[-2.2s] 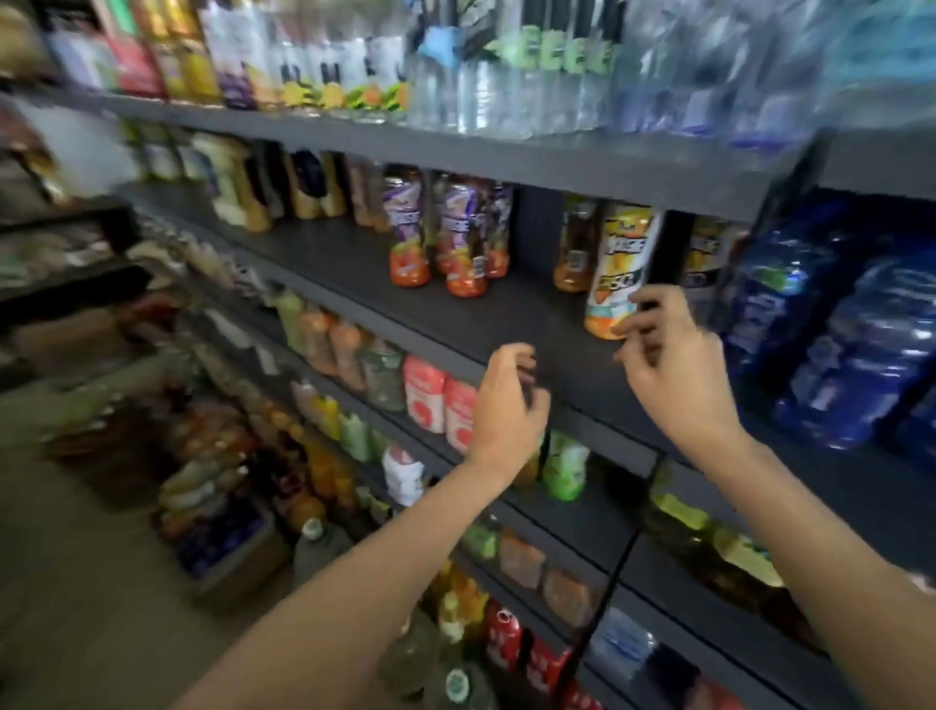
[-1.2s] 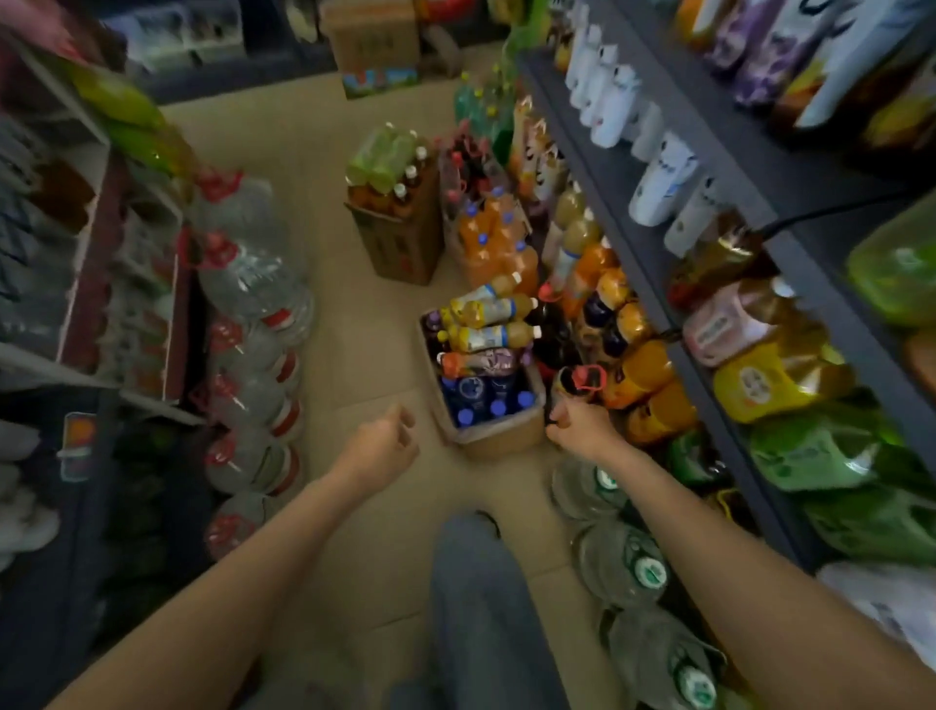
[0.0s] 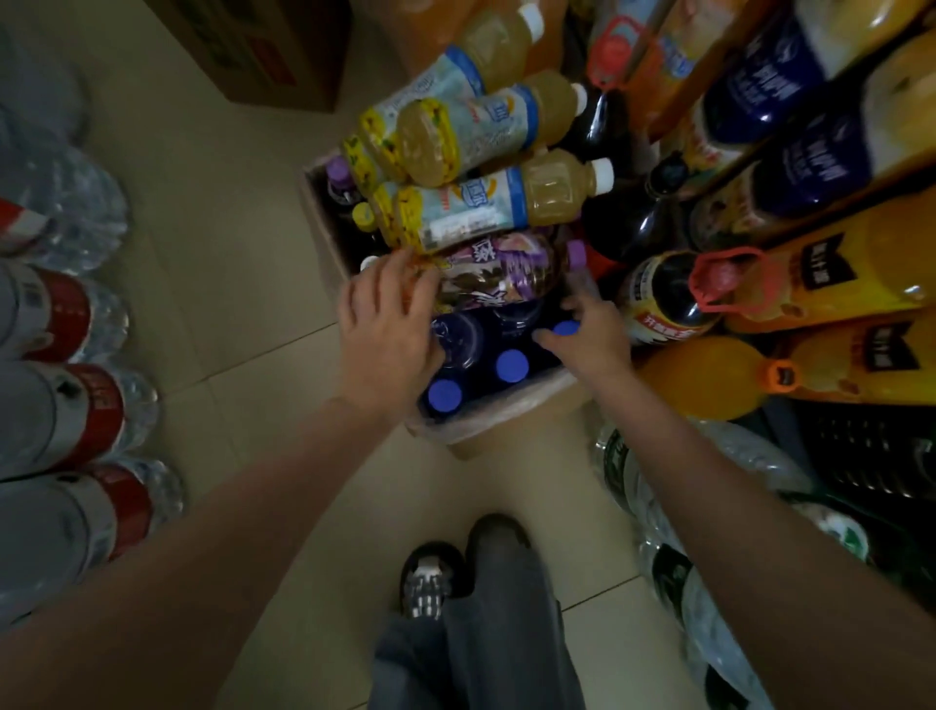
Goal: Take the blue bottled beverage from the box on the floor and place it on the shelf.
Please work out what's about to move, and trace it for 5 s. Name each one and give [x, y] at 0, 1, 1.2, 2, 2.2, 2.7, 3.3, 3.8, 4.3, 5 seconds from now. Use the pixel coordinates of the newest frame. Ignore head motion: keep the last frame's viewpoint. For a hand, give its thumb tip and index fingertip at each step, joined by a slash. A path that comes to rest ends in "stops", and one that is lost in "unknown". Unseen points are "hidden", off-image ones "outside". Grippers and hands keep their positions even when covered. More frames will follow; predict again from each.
blue drink bottle: [565, 332] [561, 339] [561, 340] [575, 334] [594, 352] [380, 409] [419, 382] [439, 386] [427, 377] [485, 316]
blue drink bottle: [510, 366] [510, 366] [510, 366] [510, 366] [508, 365] [503, 364] [515, 352] [542, 343] [598, 311] outside
purple-capped tea bottle with orange base: [483, 272] [469, 274] [465, 298] stops
left hand: [419, 350]/[422, 285] [435, 361]/[478, 306] [464, 371]/[497, 346] [516, 413]/[528, 325] [626, 427]/[579, 296] [398, 457]/[392, 368] [439, 421]/[443, 347] [456, 424]/[467, 351] [470, 429]/[459, 322] [595, 386]/[556, 160]
right hand: [532, 331]/[563, 296] [492, 331]/[527, 291] [552, 361]/[568, 316] [584, 336]/[618, 297] [594, 348]/[624, 292] [482, 382]/[514, 345] [492, 370]/[525, 356] [542, 326]/[587, 333] [593, 267]/[689, 261] unknown

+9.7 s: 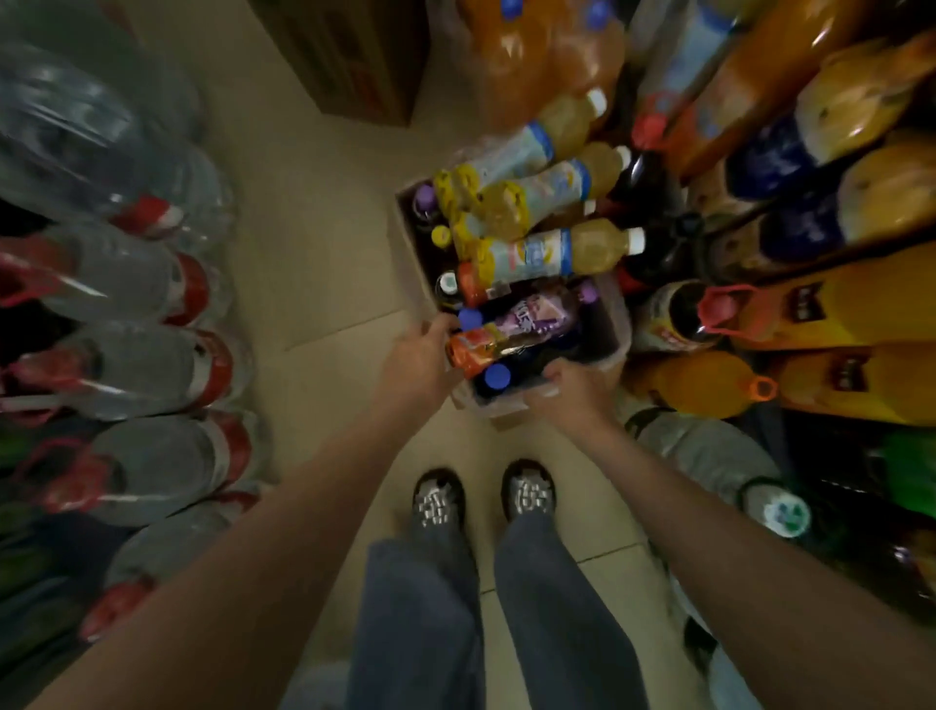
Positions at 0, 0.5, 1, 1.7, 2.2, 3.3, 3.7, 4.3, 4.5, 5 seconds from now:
blue drink bottle: [497, 376] [501, 376] [532, 348] [496, 316] [506, 345] hidden hidden hidden hidden hidden
left hand: [462, 369]/[455, 325] [474, 371]/[473, 319] [482, 363]/[478, 312] [513, 329]/[499, 278] [533, 350]/[529, 302] unknown
right hand: [520, 395]/[539, 377] [486, 381]/[513, 367] [538, 341]/[580, 340] [563, 291]/[571, 288] [553, 339]/[599, 306] unknown

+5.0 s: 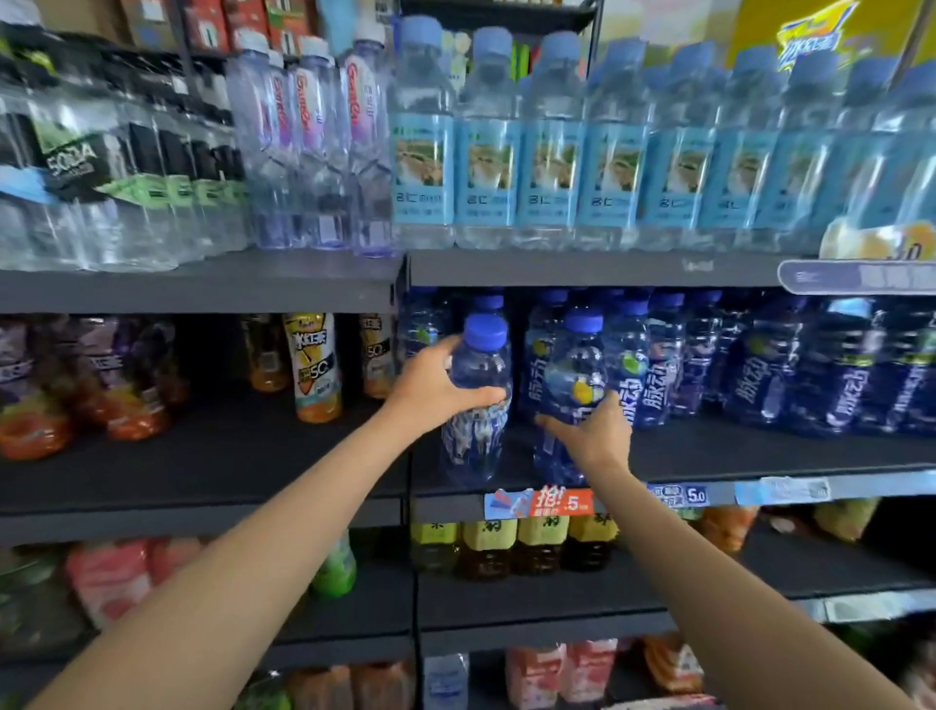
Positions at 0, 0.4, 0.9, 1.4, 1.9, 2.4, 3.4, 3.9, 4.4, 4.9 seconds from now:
blue drink bottle: [477, 401] [509, 392] [518, 382] [528, 383] stops
blue drink bottle: [572, 398] [574, 389] [595, 377] [597, 384] hidden hidden hidden hidden hidden hidden
left hand: [505, 390]/[488, 342] [538, 374]/[493, 341] [535, 425]/[481, 396] [343, 505]/[314, 490] unknown
right hand: [537, 415]/[589, 406] [559, 427]/[589, 395] [586, 391]/[613, 350] [415, 427]/[410, 398] outside outside outside outside outside outside

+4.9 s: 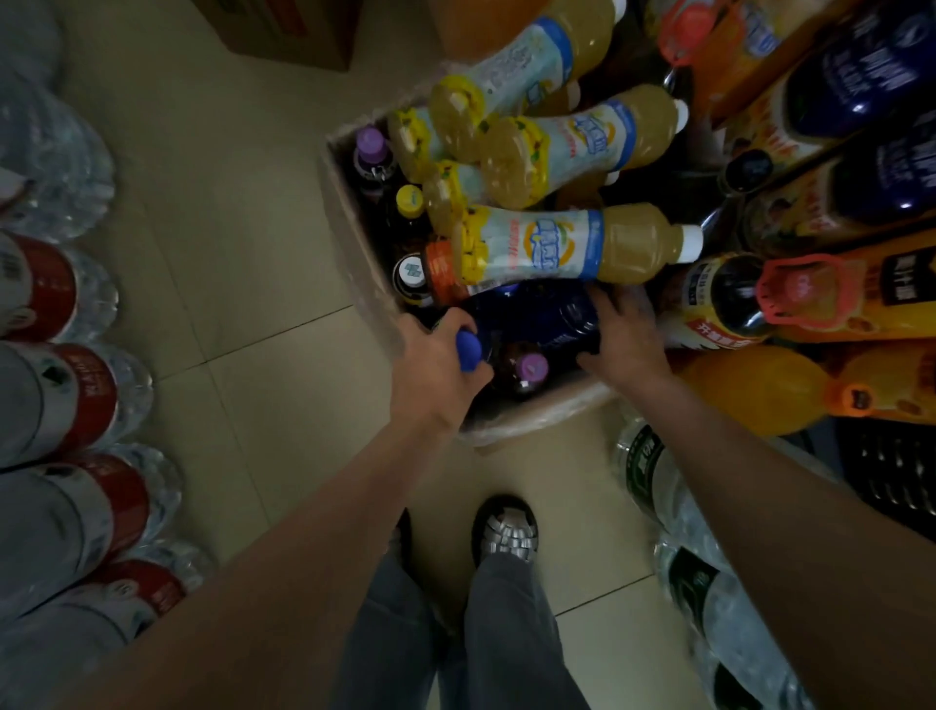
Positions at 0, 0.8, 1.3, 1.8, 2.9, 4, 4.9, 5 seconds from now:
blue drink bottle: [469, 348] [461, 334] [452, 319] [376, 183] hidden hidden hidden hidden
blue drink bottle: [548, 315] [572, 355] [599, 342] outside hidden hidden hidden hidden
left hand: [485, 359]/[468, 324] [486, 331]/[461, 314] [481, 306]/[442, 282] outside unknown
right hand: [578, 353]/[590, 283] [529, 358]/[622, 348] [550, 363]/[657, 298] unknown

